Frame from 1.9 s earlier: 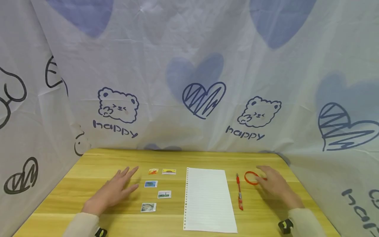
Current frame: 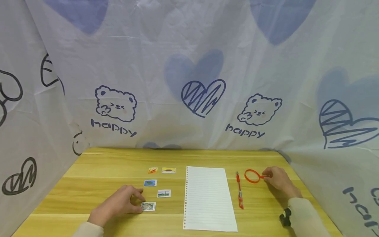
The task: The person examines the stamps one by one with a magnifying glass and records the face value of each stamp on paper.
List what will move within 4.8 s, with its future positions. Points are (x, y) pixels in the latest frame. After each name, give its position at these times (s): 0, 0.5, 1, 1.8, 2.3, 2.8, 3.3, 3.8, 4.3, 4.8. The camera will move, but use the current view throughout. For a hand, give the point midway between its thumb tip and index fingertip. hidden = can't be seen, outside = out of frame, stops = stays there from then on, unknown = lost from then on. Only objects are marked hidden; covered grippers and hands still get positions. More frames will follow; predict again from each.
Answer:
orange-red magnifying glass: (253, 176) (253, 175) (253, 173) (226, 166) (208, 171) (189, 179) (178, 182) (172, 188) (163, 194) (158, 201)
right hand: (258, 174) (259, 177) (259, 175) (235, 166) (218, 169) (201, 175) (191, 179) (185, 184) (178, 189) (174, 193)

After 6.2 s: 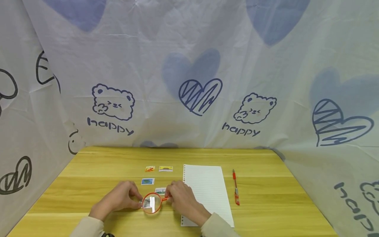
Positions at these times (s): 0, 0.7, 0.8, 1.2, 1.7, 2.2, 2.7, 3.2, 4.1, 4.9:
orange-red magnifying glass: (152, 203) (152, 202) (153, 201) (162, 189) (181, 180) (198, 173) (216, 171) (227, 170) (248, 171) (258, 175)
right hand: (168, 195) (169, 194) (170, 193) (177, 185) (193, 179) (209, 174) (225, 169) (237, 169) (255, 171) (264, 176)

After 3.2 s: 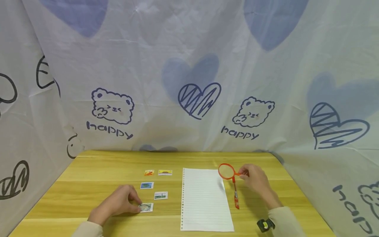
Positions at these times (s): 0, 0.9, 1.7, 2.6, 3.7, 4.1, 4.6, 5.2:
orange-red magnifying glass: (227, 171) (248, 172) (257, 176) (258, 182) (259, 182) (262, 182) stops
left hand: (143, 204) (143, 204) (142, 205) (142, 204) (142, 205) (149, 194) (175, 190) (184, 194)
right hand: (236, 173) (255, 174) (263, 179) (264, 183) (265, 185) (264, 178) (242, 175) (233, 179)

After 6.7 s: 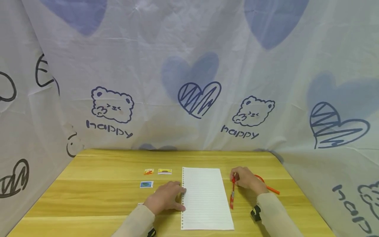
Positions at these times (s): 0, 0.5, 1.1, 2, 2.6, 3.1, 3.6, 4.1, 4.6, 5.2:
red pen: (233, 190) (231, 176) (227, 165) (225, 160) (216, 165) (210, 169) (207, 171) (205, 171) stops
right hand: (231, 179) (228, 172) (224, 168) (216, 167) (205, 170) (196, 173) (194, 176) stops

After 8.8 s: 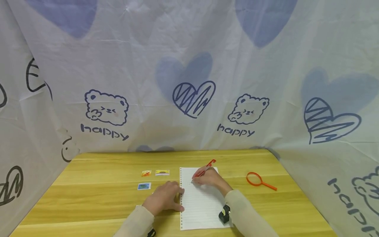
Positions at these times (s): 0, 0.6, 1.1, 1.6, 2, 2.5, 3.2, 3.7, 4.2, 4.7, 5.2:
red pen: (204, 170) (204, 170) (204, 169) (204, 170) (208, 170) (219, 171) (232, 176) (234, 182) (234, 183) (234, 187) (236, 188)
right hand: (192, 176) (191, 177) (192, 176) (192, 176) (195, 175) (207, 172) (224, 168) (230, 170) stops

